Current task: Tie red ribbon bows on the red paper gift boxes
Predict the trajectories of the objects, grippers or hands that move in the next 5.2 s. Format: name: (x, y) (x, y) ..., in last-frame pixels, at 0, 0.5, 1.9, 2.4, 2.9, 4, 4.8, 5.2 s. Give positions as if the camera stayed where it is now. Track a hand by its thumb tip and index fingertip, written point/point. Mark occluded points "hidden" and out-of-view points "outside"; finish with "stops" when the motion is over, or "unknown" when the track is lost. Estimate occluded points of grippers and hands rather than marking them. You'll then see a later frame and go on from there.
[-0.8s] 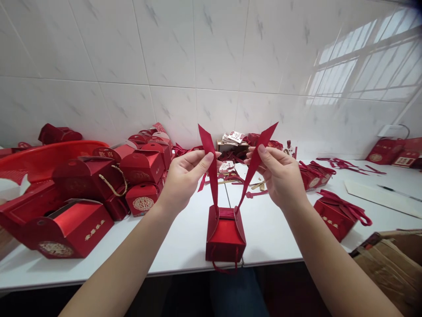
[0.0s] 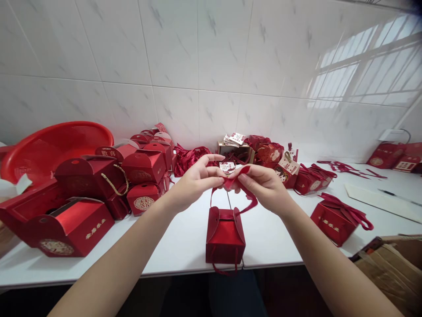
red gift box with cord handle: (225, 236) (225, 236) (225, 236) (224, 250) (224, 231) (235, 248) (237, 241) (235, 242)
red satin ribbon: (233, 180) (232, 177) (228, 221) (227, 223) (226, 214) (233, 233) (232, 229) (230, 234)
left hand: (227, 178)/(226, 160) (216, 171)/(213, 157) (203, 218)/(203, 221) (227, 217)/(228, 232) (217, 217)/(225, 217) (227, 233)/(233, 238) (221, 225)/(212, 233) (213, 228)/(208, 234)
right hand: (238, 175)/(228, 181) (250, 178)/(240, 172) (252, 223)/(261, 232) (234, 217)/(234, 228) (223, 216)/(222, 224) (239, 238)/(241, 241) (255, 228)/(257, 231) (259, 232)/(260, 234)

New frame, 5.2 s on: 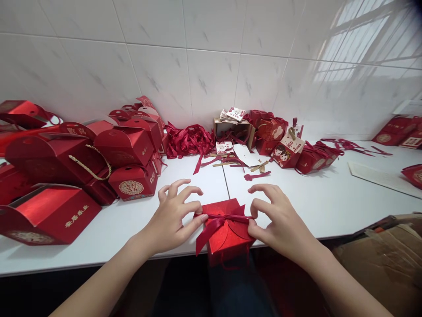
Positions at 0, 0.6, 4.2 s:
red gift box with cord handle: (228, 232) (235, 230) (316, 176)
red satin ribbon: (223, 220) (231, 219) (325, 164)
red gift box with gold emblem: (125, 147) (125, 147) (212, 224)
left hand: (204, 215)/(198, 220) (204, 198)/(207, 192) (203, 237)/(204, 187)
right hand: (256, 218)/(257, 220) (253, 250)/(244, 204) (278, 214)/(281, 232)

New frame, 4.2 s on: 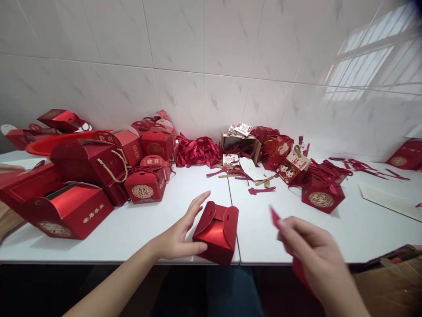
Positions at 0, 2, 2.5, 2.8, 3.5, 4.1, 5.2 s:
red satin ribbon: (295, 260) (251, 234) (241, 251) (241, 255) (240, 257) (221, 220) (220, 218)
left hand: (208, 244)/(211, 196) (198, 209)/(196, 212) (198, 212)/(197, 211) (202, 204)/(202, 212) (199, 206)/(199, 210) (199, 214)/(185, 226) (168, 198)/(175, 192)
right hand: (281, 227)/(283, 247) (252, 198)/(245, 200) (209, 209)/(207, 218) (205, 208)/(202, 217) (234, 228)/(235, 234) (246, 207)/(256, 214) (273, 211)/(272, 211)

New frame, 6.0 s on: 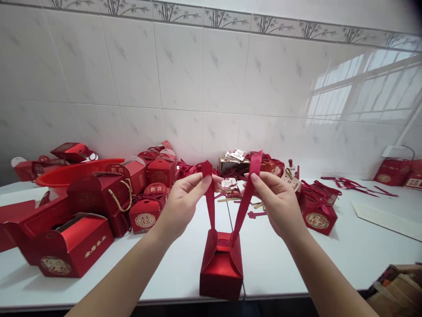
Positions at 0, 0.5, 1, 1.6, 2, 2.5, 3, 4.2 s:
red gift box with gold emblem: (222, 265) (222, 265) (222, 265) (222, 265) (222, 265) (222, 265) (222, 265) (232, 273)
red satin ribbon: (224, 241) (222, 243) (227, 195) (223, 204) (224, 243) (227, 247) (229, 249) (236, 249)
left hand: (213, 177)/(222, 177) (219, 175)/(228, 185) (231, 202)/(229, 219) (220, 201)/(228, 213) (161, 244)/(159, 240) (211, 247)/(205, 244) (205, 239)/(202, 246) (231, 252)/(238, 258)
right hand: (251, 178)/(246, 176) (242, 178)/(238, 179) (232, 195)/(227, 201) (245, 207)/(231, 205) (304, 240)/(300, 240) (255, 241)/(249, 233) (255, 247)/(264, 252) (242, 262)/(242, 263)

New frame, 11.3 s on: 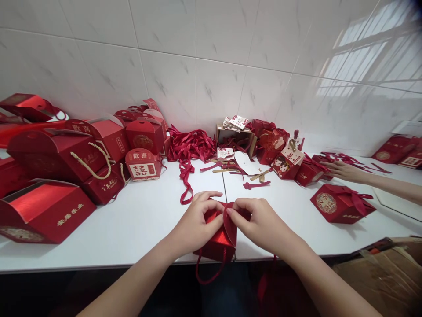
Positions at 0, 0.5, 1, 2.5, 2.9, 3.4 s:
red satin ribbon: (265, 277) (243, 241) hidden (204, 212) (231, 218) (224, 216)
left hand: (225, 214)/(226, 219) (215, 208)/(215, 204) (196, 208)/(193, 206) (168, 210)/(170, 208) (214, 211)/(204, 221) (189, 221)/(188, 232)
right hand: (231, 211)/(235, 225) (236, 196)/(233, 202) unknown

